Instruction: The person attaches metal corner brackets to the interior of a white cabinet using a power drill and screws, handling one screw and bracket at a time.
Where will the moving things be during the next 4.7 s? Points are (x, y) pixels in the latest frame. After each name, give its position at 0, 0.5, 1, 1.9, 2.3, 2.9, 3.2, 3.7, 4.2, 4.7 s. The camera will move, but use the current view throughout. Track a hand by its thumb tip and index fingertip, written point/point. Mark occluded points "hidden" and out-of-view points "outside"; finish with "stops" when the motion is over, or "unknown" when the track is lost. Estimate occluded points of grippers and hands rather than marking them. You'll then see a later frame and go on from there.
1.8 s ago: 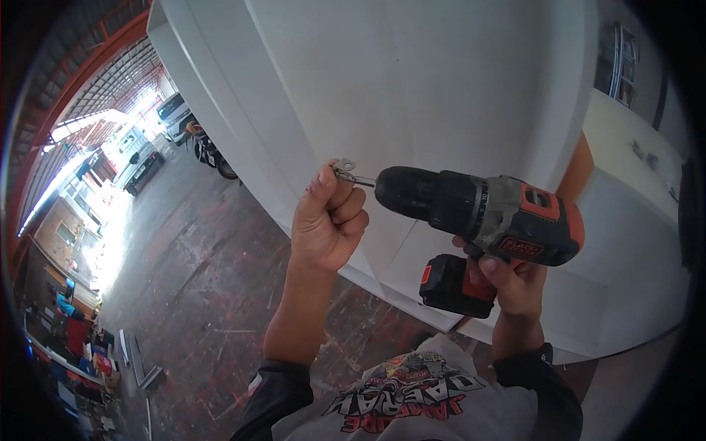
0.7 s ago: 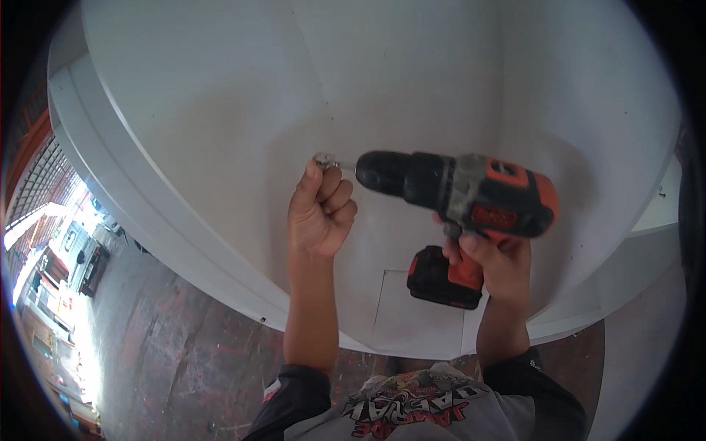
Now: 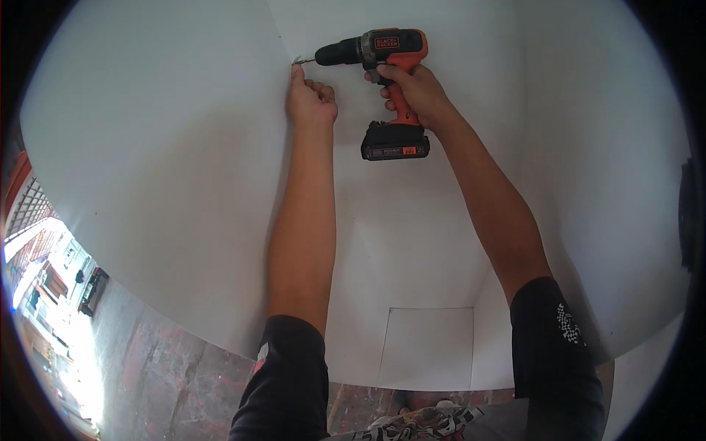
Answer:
black and orange cordless drill: (388, 66) (380, 57) (380, 55) (376, 56) (398, 73) (488, 315) (476, 390) (477, 403) (466, 406) (452, 411)
handful of metal brackets and screws: hidden hidden hidden hidden hidden (368, 304) (354, 386) (327, 415) (304, 435) outside
left hand: (295, 67)/(304, 80) (288, 66)/(302, 81) (286, 61)/(296, 61) (288, 59)/(300, 58) (304, 121)/(322, 108) (351, 311)/(347, 277) (351, 389)/(333, 375) (343, 414)/(309, 413) (324, 432)/(282, 440) outside
right hand: (381, 69)/(376, 68) (374, 63)/(369, 60) (370, 62)/(366, 61) (368, 65)/(365, 65) (388, 85)/(386, 78) (483, 344)/(480, 318) (479, 405)/(475, 396) (481, 417)/(469, 414) (467, 427)/(454, 424) (447, 440)/(432, 433)

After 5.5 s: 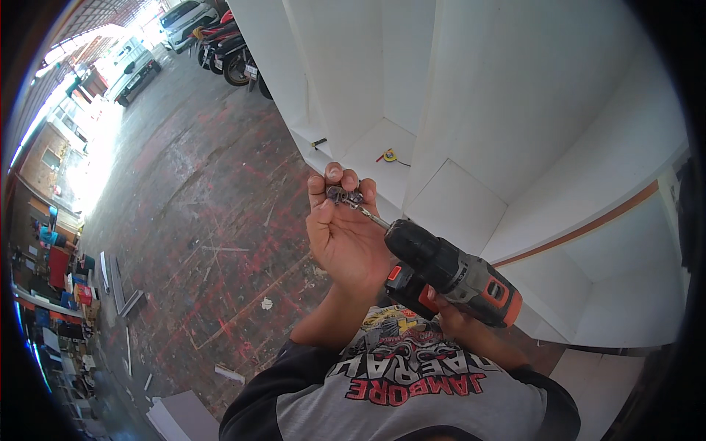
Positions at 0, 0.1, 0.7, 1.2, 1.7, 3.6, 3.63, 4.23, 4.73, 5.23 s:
black and orange cordless drill: (452, 275) (452, 274) (455, 270) (459, 267) (465, 264) (475, 274) (474, 274) (475, 273) (471, 269) (467, 272)
handful of metal brackets and screws: (344, 196) (345, 197) (355, 198) (365, 201) (367, 206) (392, 211) (392, 211) (397, 215) (394, 213) (385, 206)
left hand: (328, 203)/(321, 181) (331, 201)/(321, 183) (337, 190)/(342, 177) (359, 209)/(358, 185) (363, 211)/(360, 189) (385, 214)/(384, 202) (387, 215)/(384, 202) (388, 202)/(385, 189) (382, 204)/(385, 195) (371, 189)/(377, 177)
right hand: (425, 300)/(424, 282) (425, 301)/(422, 282) (435, 292)/(431, 280) (438, 291)/(436, 276) (446, 289)/(445, 271) (453, 300)/(457, 278) (452, 299)/(455, 280) (453, 298)/(455, 283) (451, 294)/(456, 274) (446, 296)/(446, 284)

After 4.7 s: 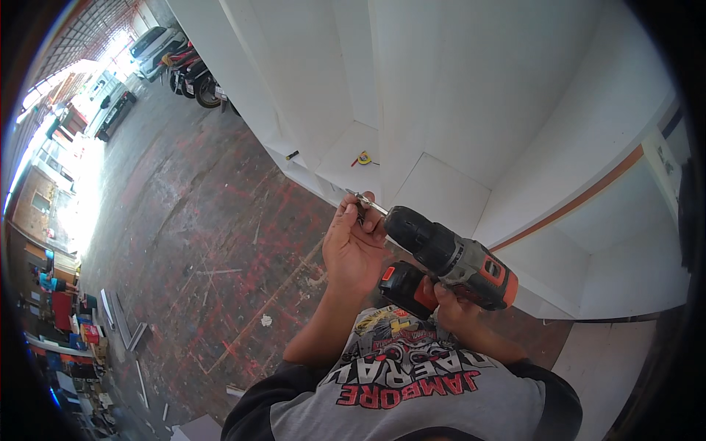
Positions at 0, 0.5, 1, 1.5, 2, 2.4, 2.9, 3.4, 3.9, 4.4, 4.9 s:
small metal corner bracket: (351, 203) (347, 197) (351, 195) (354, 192) (364, 192) (365, 191) (369, 202) (369, 202) (372, 204) (374, 207) (378, 209)
handful of metal brackets and screws: (362, 215) (352, 209) (356, 207) (359, 205) (367, 208) (369, 205) (371, 214) (371, 217) (376, 225) (378, 229) (383, 233)
left hand: (350, 208)/(351, 199) (337, 195)/(340, 183) (342, 191)/(342, 182) (342, 188)/(347, 177) (352, 188)/(359, 174) (353, 187)/(362, 177) (357, 200)/(369, 187) (359, 205)/(367, 186) (362, 206)/(377, 187) (364, 208)/(379, 191) (369, 210)/(385, 194)
right hand: (434, 286)/(436, 266) (430, 288)/(428, 277) (433, 288)/(438, 269) (433, 288)/(434, 275) (432, 287)/(433, 278) (431, 289)/(432, 282) (433, 290)/(433, 280) (433, 284)/(435, 275) (437, 281)/(441, 269) stops

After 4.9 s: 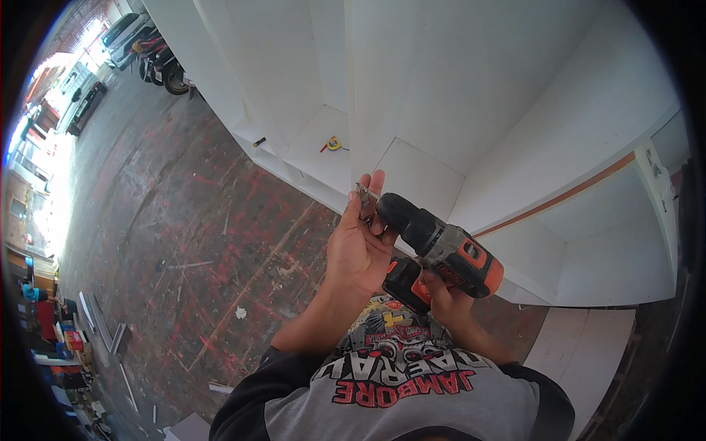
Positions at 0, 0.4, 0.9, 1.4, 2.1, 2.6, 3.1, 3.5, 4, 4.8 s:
black and orange cordless drill: (439, 247) (442, 247) (444, 250) (450, 254) (451, 254) (433, 260) (431, 263) (433, 254) (503, 71) outside
small metal corner bracket: (362, 193) (369, 195) (364, 190) (356, 191) (346, 201) (344, 198) (336, 191) (357, 179) outside outside
handful of metal brackets and screws: (367, 218) (372, 219) (369, 219) (362, 220) hidden hidden (339, 215) (358, 205) (426, 13) hidden
left hand: (352, 194)/(368, 177) (359, 197)/(374, 182) (354, 194)/(367, 183) (345, 190)/(359, 181) (335, 198)/(352, 194) (331, 199)/(347, 180) (321, 191)/(333, 165) (343, 177)/(358, 153) outside outside
right hand: (430, 269)/(431, 261) (431, 272)/(434, 261) (434, 274)/(435, 264) (439, 280)/(443, 265) (441, 281)/(447, 261) (419, 282)/(418, 271) (418, 283)/(418, 277) (419, 275)/(419, 267) (489, 83)/(494, 71) outside

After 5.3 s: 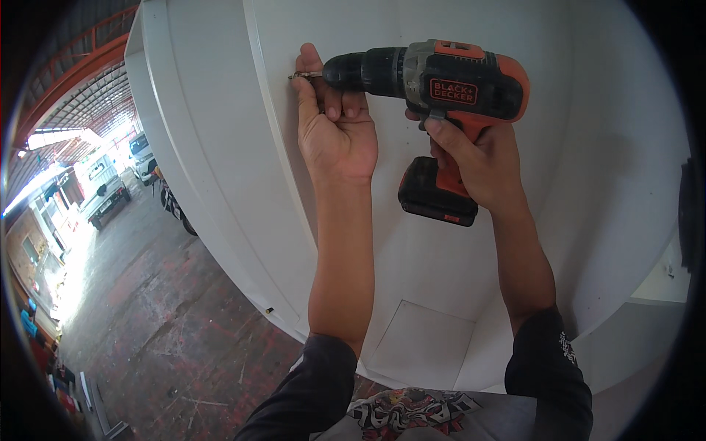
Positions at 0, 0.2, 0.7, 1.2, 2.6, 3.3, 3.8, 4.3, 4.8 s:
black and orange cordless drill: (443, 101) (444, 95) (438, 89) (430, 92) (433, 89) (426, 93) (503, 244) (452, 420) outside
small metal corner bracket: (299, 75) (300, 75) (297, 76) (291, 74) (287, 76) (280, 75) (278, 57) hidden hidden
handful of metal brackets and screws: hidden hidden hidden hidden hidden hidden (374, 239) (390, 357) (400, 410)
left hand: (293, 78)/(309, 52) (294, 79)/(309, 55) (294, 85)/(312, 56) (299, 74)/(306, 54) (299, 66)/(283, 47) (300, 65)/(282, 49) (364, 209)/(382, 195) (392, 341)/(408, 354) (419, 395)/(430, 411)
right hand: (431, 123)/(427, 107) (433, 114)/(428, 101) (427, 112)/(427, 98) (419, 117)/(422, 104) (416, 115)/(418, 107) (408, 123)/(411, 107) (476, 270)/(485, 244) (431, 433)/(445, 423) outside

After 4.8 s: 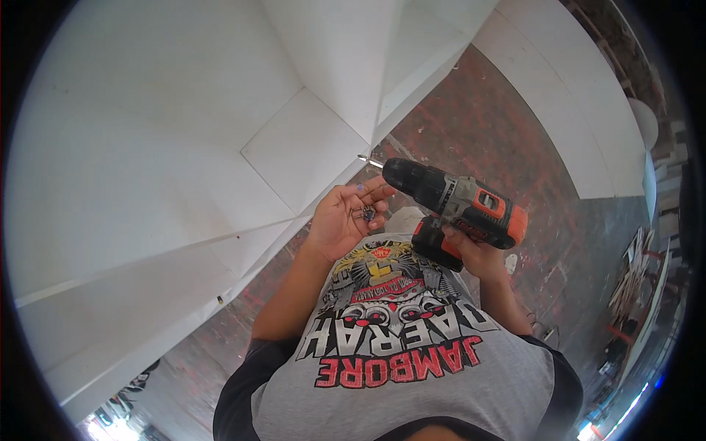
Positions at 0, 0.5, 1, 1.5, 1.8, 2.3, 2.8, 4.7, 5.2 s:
black and orange cordless drill: (458, 205) (453, 212) (456, 210) (458, 203) (459, 202) (461, 201) (454, 203) (459, 197) (450, 189)
handful of metal brackets and screws: (366, 213) (371, 191) (382, 175) (390, 161) (385, 157) (391, 155) (391, 156) (375, 135) (364, 134)
left hand: (356, 182)/(385, 178) (365, 177)/(379, 158) (375, 172)/(383, 142) (383, 155)/(390, 129) (382, 152)/(383, 126) (385, 145)/(390, 126) (385, 140)/(390, 124) (366, 129)/(378, 115) (357, 128)/(367, 112)
right hand: (448, 231)/(452, 212) (442, 234)/(447, 218) (450, 230)/(456, 210) (454, 224)/(460, 205) (457, 223)/(462, 203) (454, 222)/(462, 202) (450, 225)/(459, 204) (442, 209)/(447, 194) (436, 208)/(442, 194)

